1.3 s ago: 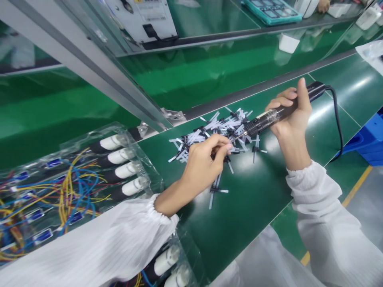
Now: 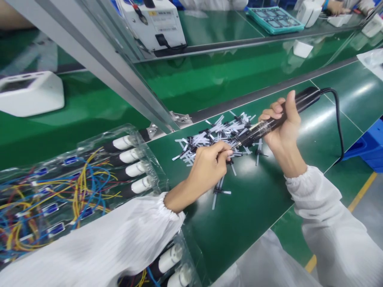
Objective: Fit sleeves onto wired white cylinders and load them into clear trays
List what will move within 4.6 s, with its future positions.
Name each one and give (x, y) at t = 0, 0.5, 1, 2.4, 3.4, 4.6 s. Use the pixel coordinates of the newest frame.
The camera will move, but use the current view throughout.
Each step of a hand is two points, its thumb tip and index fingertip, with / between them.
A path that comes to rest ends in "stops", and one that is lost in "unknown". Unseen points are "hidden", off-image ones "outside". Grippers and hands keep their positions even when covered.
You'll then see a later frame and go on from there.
black corded electric screwdriver: (278, 119) (274, 123) (284, 115) (296, 115) (286, 116) (311, 117)
left hand: (228, 150)/(232, 159) (228, 151)/(232, 159) (233, 147)/(235, 146) (235, 146)/(234, 125) (217, 133)/(221, 131) (218, 113)/(222, 110)
right hand: (291, 83)/(285, 103) (286, 86)/(281, 106) (303, 82)/(293, 97) (325, 92)/(313, 99) (311, 93)/(301, 102) (334, 103)/(324, 110)

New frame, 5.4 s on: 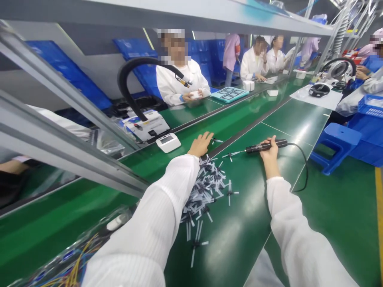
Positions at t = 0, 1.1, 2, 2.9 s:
left hand: (212, 148)/(212, 141) (193, 175)/(196, 172) (189, 176)/(194, 169) (193, 168)/(199, 163)

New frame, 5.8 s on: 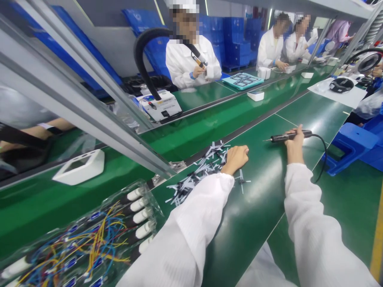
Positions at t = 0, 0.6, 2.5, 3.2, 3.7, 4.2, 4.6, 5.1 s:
black corded electric screwdriver: hidden (276, 134) (256, 147) (235, 163) stops
black connector with clear tubes: hidden hidden outside outside hidden (25, 156) hidden hidden
left hand: (251, 151)/(248, 154) (259, 147)/(258, 147) outside outside unknown

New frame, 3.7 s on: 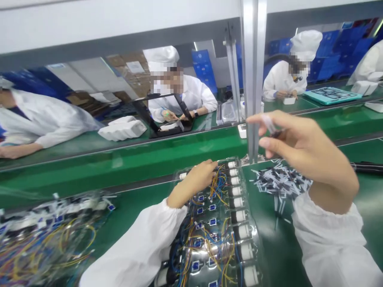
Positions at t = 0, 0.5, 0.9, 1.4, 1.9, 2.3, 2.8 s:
black connector with clear tubes: (271, 128) (264, 120) hidden hidden hidden hidden hidden
bunch of wired white cylinders: (234, 185) (234, 185) (234, 185) (234, 185) (234, 185) (233, 184) (228, 191)
right hand: (258, 140)/(245, 124) (253, 133)/(249, 125) (249, 150)/(253, 156) (253, 184)/(253, 180) (208, 184)/(222, 178) (200, 181)/(212, 178) (199, 206)/(203, 189)

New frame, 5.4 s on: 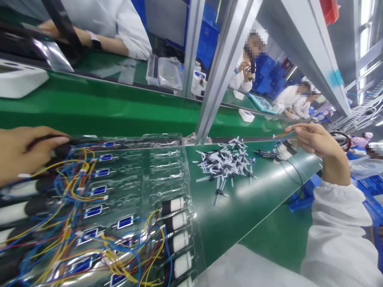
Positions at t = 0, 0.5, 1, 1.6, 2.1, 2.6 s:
bunch of wired white cylinders: (282, 149) (270, 167) hidden hidden hidden hidden
bunch of wired white cylinders: (177, 243) (177, 243) (177, 243) (171, 269) (166, 280) (164, 280)
right hand: (295, 130)/(287, 131) (269, 159)/(269, 159) unknown

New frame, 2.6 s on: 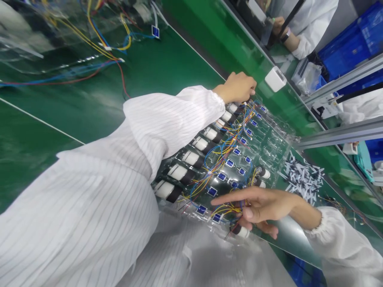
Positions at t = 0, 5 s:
left hand: (251, 92)/(252, 95) outside
right hand: (243, 222)/(210, 207) outside

